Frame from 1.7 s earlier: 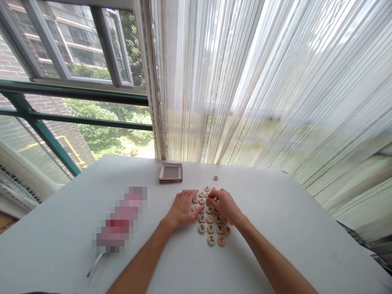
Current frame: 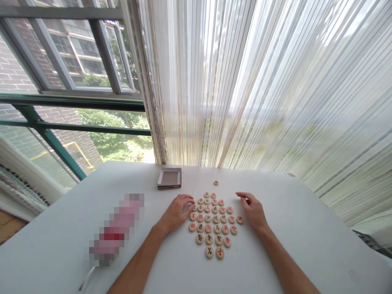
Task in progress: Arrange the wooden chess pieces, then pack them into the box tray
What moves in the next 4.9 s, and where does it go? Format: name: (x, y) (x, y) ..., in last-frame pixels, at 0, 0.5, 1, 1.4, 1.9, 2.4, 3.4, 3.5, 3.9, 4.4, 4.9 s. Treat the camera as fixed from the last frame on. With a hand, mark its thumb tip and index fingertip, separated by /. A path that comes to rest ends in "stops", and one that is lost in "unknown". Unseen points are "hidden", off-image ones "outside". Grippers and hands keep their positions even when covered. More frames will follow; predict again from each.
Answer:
round wooden chess piece with black character: (216, 183) (216, 183) (216, 183) (216, 183) (215, 179) (216, 183) (214, 215) (213, 215) (213, 217) (214, 217) (233, 206)
left hand: (193, 206)/(196, 204) (194, 206)/(196, 204) (193, 205)/(197, 205) (192, 200)/(196, 199) (220, 183)/(219, 177) (224, 185)/(225, 181) (215, 221)/(216, 211) (213, 222)/(213, 213) (214, 222)/(214, 213) (213, 223)/(213, 215) (194, 200)/(193, 196)
right hand: (243, 197)/(237, 194) (243, 198)/(237, 194) (242, 198)/(236, 195) (242, 198)/(236, 195) (243, 199)/(236, 196) (246, 198)/(239, 194) (218, 222)/(214, 217) (219, 223)/(213, 214) (220, 222)/(213, 211) (218, 221)/(213, 213) (235, 202)/(234, 198)

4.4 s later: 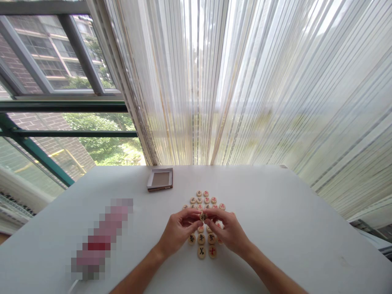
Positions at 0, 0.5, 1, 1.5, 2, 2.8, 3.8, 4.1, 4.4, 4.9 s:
round wooden chess piece with black character: (203, 216) (223, 204) (218, 201) (200, 219) (177, 196) (183, 200) (214, 209) (202, 217) (202, 219) (200, 221)
left hand: (202, 223)/(203, 215) (182, 201)/(183, 197) (186, 204)/(188, 202) (202, 222)/(203, 219) (179, 200)/(178, 194) (184, 204)/(186, 195) (191, 214)/(194, 206) (197, 221)/(200, 214) (200, 224)/(201, 215) (201, 222)/(206, 219)
right hand: (207, 221)/(202, 213) (224, 200)/(224, 196) (220, 204)/(215, 196) (204, 226)/(200, 219) (230, 195)/(227, 192) (223, 202)/(220, 199) (215, 211)/(213, 207) (210, 217)/(203, 209) (204, 225)/(198, 214) (203, 227)/(198, 221)

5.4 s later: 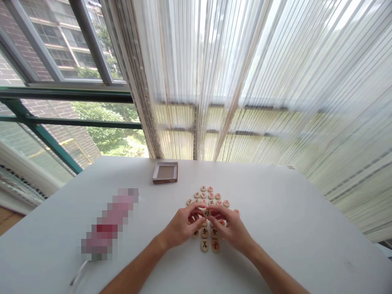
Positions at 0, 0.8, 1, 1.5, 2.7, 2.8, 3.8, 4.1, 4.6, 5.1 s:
round wooden chess piece with black character: (207, 213) (209, 217) (208, 221) (195, 205) (181, 209) stops
left hand: (205, 219)/(209, 206) (209, 224)/(210, 215) (210, 228)/(211, 218) (195, 212)/(196, 203) (182, 215)/(183, 204) (182, 215)/(184, 205) (182, 214)/(183, 207) (183, 214)/(183, 207) (179, 196)/(180, 193) (173, 178)/(173, 173)
right hand: (210, 216)/(206, 208) (209, 222)/(209, 216) (209, 218)/(211, 220) (219, 207)/(216, 208) (242, 187)/(240, 189) (242, 187)/(239, 189) (241, 217)/(235, 212) (240, 218)/(234, 212) (242, 198)/(239, 198) (247, 192)/(244, 194)

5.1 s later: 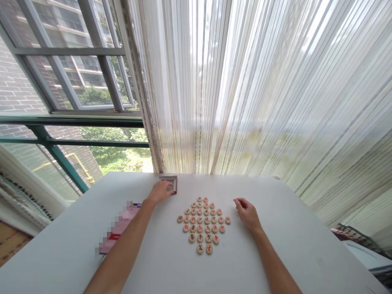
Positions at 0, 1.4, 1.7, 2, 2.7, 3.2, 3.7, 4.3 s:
white cardboard box tray: (168, 184) (197, 228) (191, 250) (191, 250) (157, 244) (168, 265) stops
printed brown box lid: (173, 193) (199, 232) (203, 254) (203, 253) (209, 244) (236, 228) (207, 246) (200, 180)
left hand: (173, 190)/(173, 186) (186, 218)/(184, 207) (181, 225)/(183, 210) (180, 224)/(184, 214) (148, 217)/(149, 207) (159, 240)/(164, 232) (181, 225)/(190, 216) (189, 182)/(188, 182)
right hand: (236, 200)/(234, 202) (210, 231)/(209, 214) (210, 241)/(202, 219) (208, 246)/(201, 227) (216, 247)/(226, 222) (235, 236)/(237, 225) (212, 245)/(211, 236) (218, 201)/(216, 192)

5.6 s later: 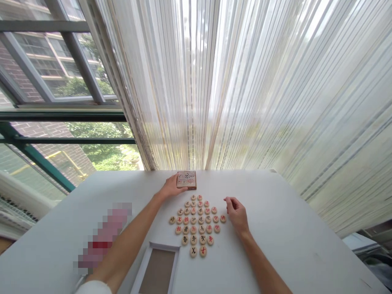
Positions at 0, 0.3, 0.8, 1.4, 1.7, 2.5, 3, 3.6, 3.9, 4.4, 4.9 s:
white cardboard box tray: (157, 270) (157, 270) (157, 270) (157, 270) (155, 279) (166, 289) (200, 259) (149, 264) (152, 268) (155, 270) (153, 271)
right hand: (228, 198)/(224, 202) (226, 198)/(223, 202) (226, 198)/(224, 202) (219, 209)/(217, 208) outside/(171, 284) outside/(192, 272) (221, 255)/(223, 232) (223, 240)/(224, 225) (230, 234)/(231, 226) stops

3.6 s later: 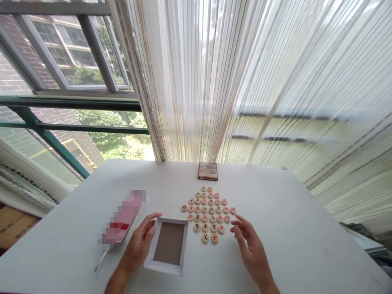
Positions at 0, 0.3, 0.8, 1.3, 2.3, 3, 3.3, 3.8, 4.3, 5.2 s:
round wooden chess piece with black character: (184, 208) (184, 208) (184, 208) (184, 208) (184, 207) (201, 223) (205, 228) (216, 225) (205, 226) (186, 230)
white cardboard box tray: (168, 244) (171, 249) (173, 251) (173, 251) (171, 265) (171, 265) (171, 265) (171, 265) (167, 260) (162, 262)
left hand: (157, 224)/(161, 214) (161, 229)/(165, 219) (159, 274)/(167, 229) (163, 277)/(167, 227) (184, 213)/(186, 203) (201, 231)/(203, 218) (208, 238)/(210, 226) (169, 239)/(169, 218) (162, 237)/(168, 227) (161, 237)/(168, 227)
right hand: (237, 229)/(236, 216) (242, 224)/(242, 218) (242, 224)/(241, 219) (242, 224)/(241, 219) (240, 224)/(239, 220) (225, 228)/(224, 223) (208, 230)/(210, 228) (217, 228)/(217, 221) (205, 228)/(208, 223) (185, 233)/(187, 230)

